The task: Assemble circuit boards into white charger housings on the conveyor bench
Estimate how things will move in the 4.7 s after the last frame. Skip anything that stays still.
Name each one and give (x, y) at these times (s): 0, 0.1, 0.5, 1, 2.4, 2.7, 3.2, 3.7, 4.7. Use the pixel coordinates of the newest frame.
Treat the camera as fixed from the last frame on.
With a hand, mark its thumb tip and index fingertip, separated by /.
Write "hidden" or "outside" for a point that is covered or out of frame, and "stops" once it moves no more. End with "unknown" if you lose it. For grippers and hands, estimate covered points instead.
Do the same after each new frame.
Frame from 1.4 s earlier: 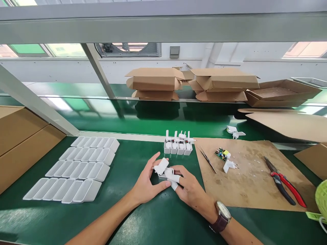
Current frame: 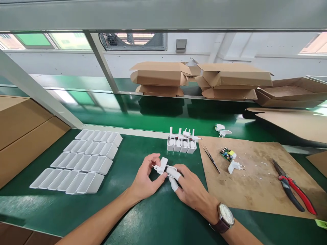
white charger housing: (167, 171) (166, 171) (169, 172) (169, 175) (158, 167) (159, 166) (160, 167) (159, 168) (161, 175)
circuit board with white plug cap: (162, 167) (162, 166) (165, 166) hidden (161, 159) (160, 158) (163, 159) (164, 158) hidden
circuit board with white plug cap: (220, 128) (220, 128) (220, 128) (220, 128) (205, 123) (242, 145) (233, 155) stops
left hand: (163, 171)/(160, 156) (163, 171)/(160, 156) (166, 175)/(160, 154) (171, 182)/(164, 156) (160, 169)/(157, 148) (161, 168)/(157, 148) (163, 171)/(157, 146) (164, 172)/(159, 150) (170, 190)/(156, 156)
right hand: (175, 177)/(168, 171) (174, 177)/(167, 172) (176, 178)/(167, 174) (176, 171)/(171, 167) (209, 119)/(209, 121) (248, 140)/(246, 141) (187, 171)/(181, 165) (164, 174)/(160, 166) (168, 176)/(164, 168)

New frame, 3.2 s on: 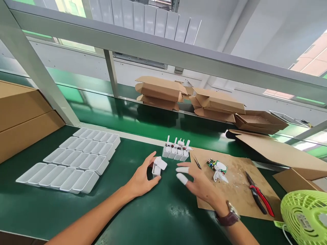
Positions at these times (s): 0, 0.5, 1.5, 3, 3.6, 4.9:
white charger housing: (156, 171) (156, 171) (160, 176) (161, 148) (148, 142) (164, 148)
left hand: (158, 175)/(155, 152) (159, 176)/(158, 155) (168, 190)/(159, 158) (164, 151)/(155, 136) (144, 138)/(148, 135) (193, 192)/(197, 193)
right hand: (181, 175)/(177, 169) (160, 177)/(158, 170) (164, 178)/(161, 171) (185, 158)/(187, 152) (187, 159)/(188, 152) (189, 159)/(184, 155)

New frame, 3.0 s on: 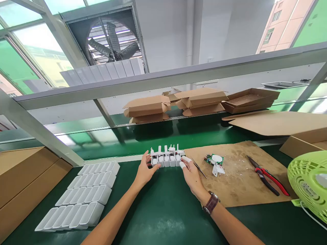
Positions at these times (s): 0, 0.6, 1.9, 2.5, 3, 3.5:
white charger housing: (154, 161) (141, 159) (155, 160) stops
left hand: (159, 163)/(149, 151) (137, 157)/(140, 152) (188, 195)/(191, 194) (187, 198)/(189, 195) (187, 197)/(186, 195) (160, 164)/(153, 155)
right hand: (179, 162)/(180, 157) (179, 163)/(181, 156) (183, 162)/(174, 160) (181, 163)/(173, 162) (180, 165)/(172, 164) (183, 160)/(185, 155)

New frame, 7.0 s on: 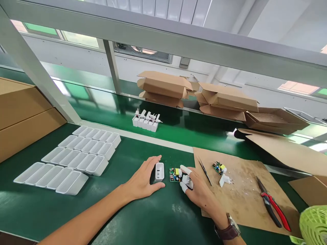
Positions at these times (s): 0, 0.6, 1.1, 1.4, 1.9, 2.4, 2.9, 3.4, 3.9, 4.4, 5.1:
circuit board with white plug cap: (176, 175) (182, 169) (173, 178) (171, 178) (171, 178) (171, 177) (172, 177) (172, 178) (164, 172) (163, 167) (163, 176)
white charger housing: (159, 172) (157, 172) (161, 174) (162, 175) (161, 176) (161, 176) (161, 176) (163, 178) (167, 177) (165, 174) (169, 178)
left hand: (161, 183)/(161, 157) (159, 183)/(158, 153) (160, 179)/(167, 160) (161, 179)/(169, 162) (160, 178)/(169, 164) (160, 180)/(169, 165) (162, 179)/(169, 165) (165, 183)/(171, 168) (163, 176)/(163, 157) (162, 179)/(157, 151) (167, 183)/(162, 156)
right hand: (185, 182)/(179, 167) (187, 178)/(186, 163) (183, 190)/(181, 174) (182, 192)/(176, 175) (181, 191)/(177, 173) (181, 189)/(178, 170) (181, 189)/(177, 172) (180, 190)/(176, 173) (176, 183)/(171, 172) (172, 179)/(164, 173) (174, 183)/(167, 178)

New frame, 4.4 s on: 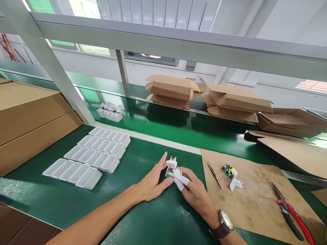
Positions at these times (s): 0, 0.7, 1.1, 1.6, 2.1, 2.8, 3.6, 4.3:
circuit board with white plug cap: (171, 167) (173, 175) (172, 174) (172, 176) (170, 174) (182, 169) (185, 165) (186, 150)
white charger housing: (173, 174) (178, 178) (176, 177) (177, 177) (175, 176) (176, 181) (176, 175) (186, 159)
left hand: (171, 179)/(165, 152) (175, 184)/(170, 157) (171, 177)/(172, 163) (172, 181)/(172, 161) (170, 178)/(171, 160) (176, 188)/(174, 163) (174, 183)/(173, 162) (185, 164)/(184, 151)
right hand: (180, 180)/(173, 173) (182, 184)/(175, 178) (181, 183)/(174, 175) (181, 184)/(174, 178) (180, 184)/(174, 176) (181, 178)/(174, 176) (182, 176)/(177, 171) (171, 200)/(164, 194)

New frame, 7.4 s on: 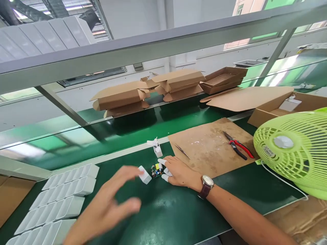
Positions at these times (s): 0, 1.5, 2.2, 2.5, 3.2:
circuit board with white plug cap: (156, 170) (157, 169) (144, 173) stops
right hand: (164, 175)/(158, 165) (165, 170)/(156, 160) (157, 177)/(143, 168) stops

